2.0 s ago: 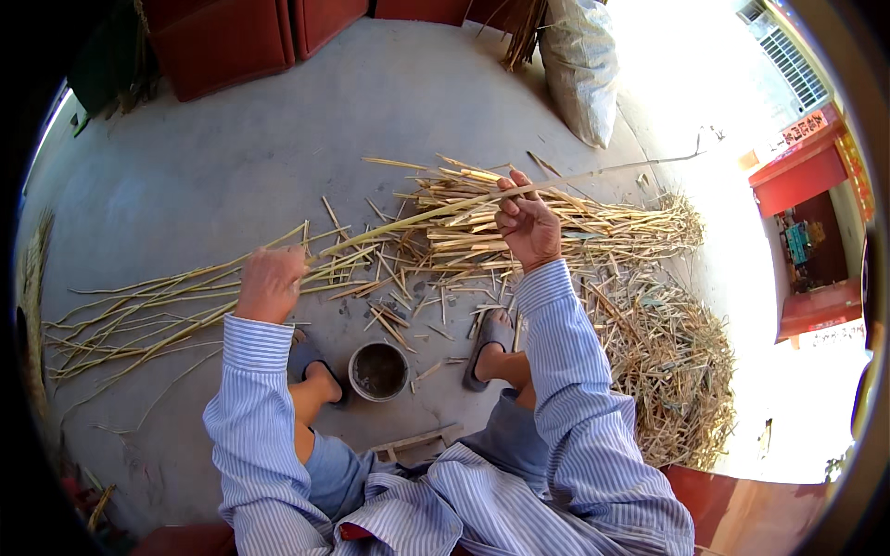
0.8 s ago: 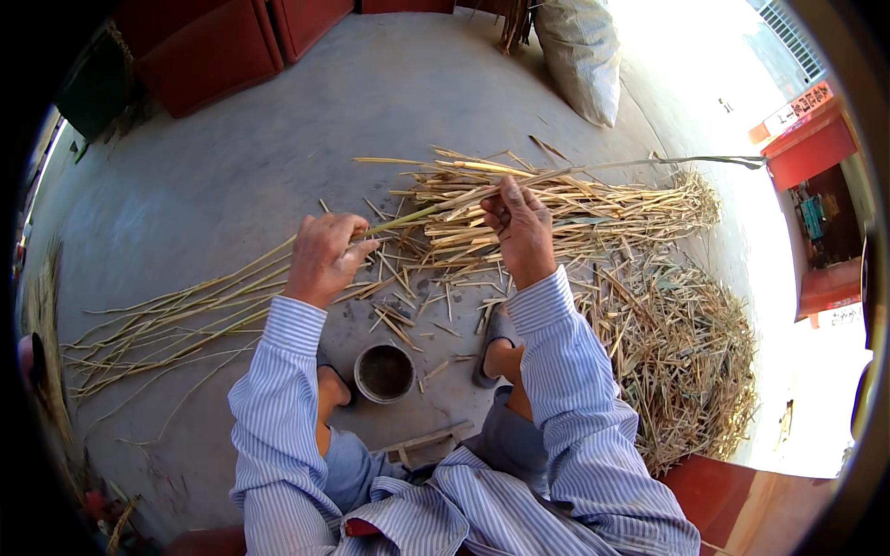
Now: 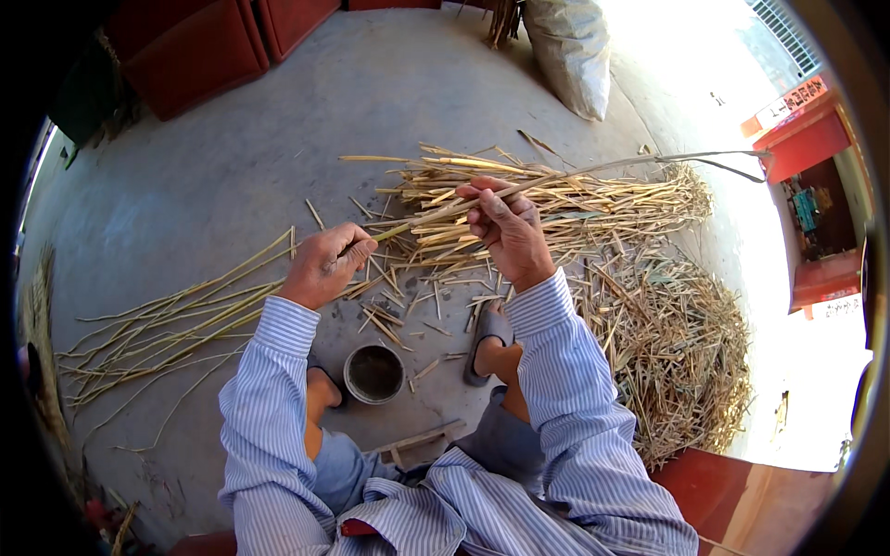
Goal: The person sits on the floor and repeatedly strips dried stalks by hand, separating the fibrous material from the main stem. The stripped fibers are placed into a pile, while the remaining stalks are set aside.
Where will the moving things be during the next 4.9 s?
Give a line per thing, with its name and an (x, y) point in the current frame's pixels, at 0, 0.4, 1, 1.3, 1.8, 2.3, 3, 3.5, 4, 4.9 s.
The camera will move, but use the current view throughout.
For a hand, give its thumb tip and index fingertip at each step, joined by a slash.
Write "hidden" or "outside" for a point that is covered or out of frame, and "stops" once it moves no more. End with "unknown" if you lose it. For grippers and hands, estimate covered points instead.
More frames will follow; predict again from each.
long yellow-green stalk with dry sheath: (487, 197) (469, 188) (449, 184) (455, 211) (476, 193) (473, 194) (481, 182) (454, 204) (456, 203) (463, 204)
left hand: (372, 241)/(364, 246) (375, 237)/(358, 235) (329, 264)/(318, 260) (308, 279)/(299, 273) (367, 238)/(355, 245) (352, 236)/(335, 245) (376, 236)/(356, 243) (334, 263)/(318, 261) (382, 234)/(370, 242) (360, 249)/(339, 253)
right hand: (496, 184)/(482, 178) (489, 173)/(477, 185) (570, 179)/(562, 180) (534, 167)/(526, 166) (522, 172)/(511, 177) (530, 177)/(517, 184) (457, 188)/(448, 180) (563, 168)/(554, 174) (502, 181)/(489, 176) (524, 185)/(513, 178)

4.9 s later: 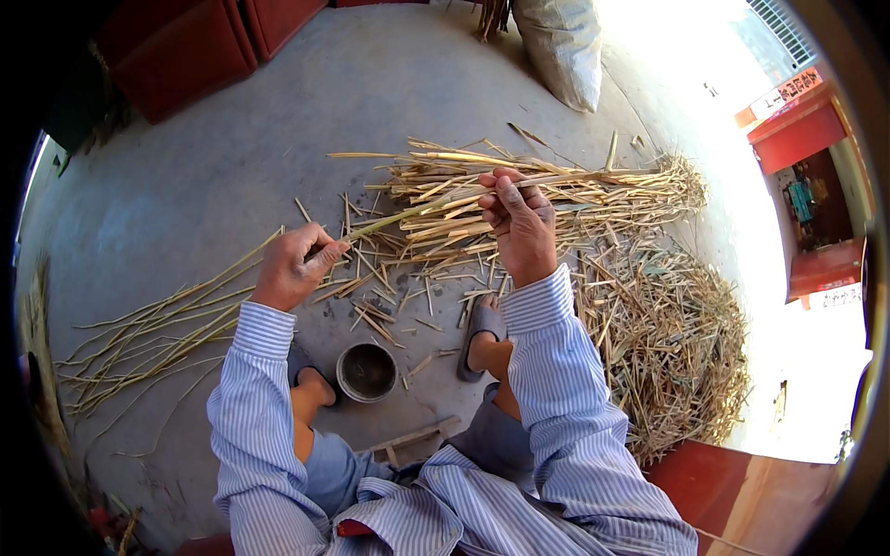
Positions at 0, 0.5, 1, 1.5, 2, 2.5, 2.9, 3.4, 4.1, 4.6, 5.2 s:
long yellow-green stalk with dry sheath: (448, 199) (428, 199) (447, 200) (448, 201) (443, 205) (431, 201) (432, 204) (355, 241) hidden hidden hidden
left hand: (345, 248)/(324, 253) (315, 246)/(294, 251) (365, 233)/(348, 234) (364, 232)/(347, 234) (369, 245)/(350, 243) (321, 242)/(300, 246) (332, 249)/(311, 252) (335, 257)/(311, 258) (292, 290)/(277, 276) (303, 311)/(292, 293) (331, 327)/(325, 303)
right hand: (510, 177)/(498, 171) (556, 167)/(548, 175) (530, 173)/(518, 180) (478, 191)/(466, 180) (477, 184)/(469, 196) (623, 198)/(603, 198) (519, 171)/(508, 177) (524, 181)/(509, 177) (345, 270)/(348, 280) (391, 287)/(393, 290) (451, 256)/(450, 259)

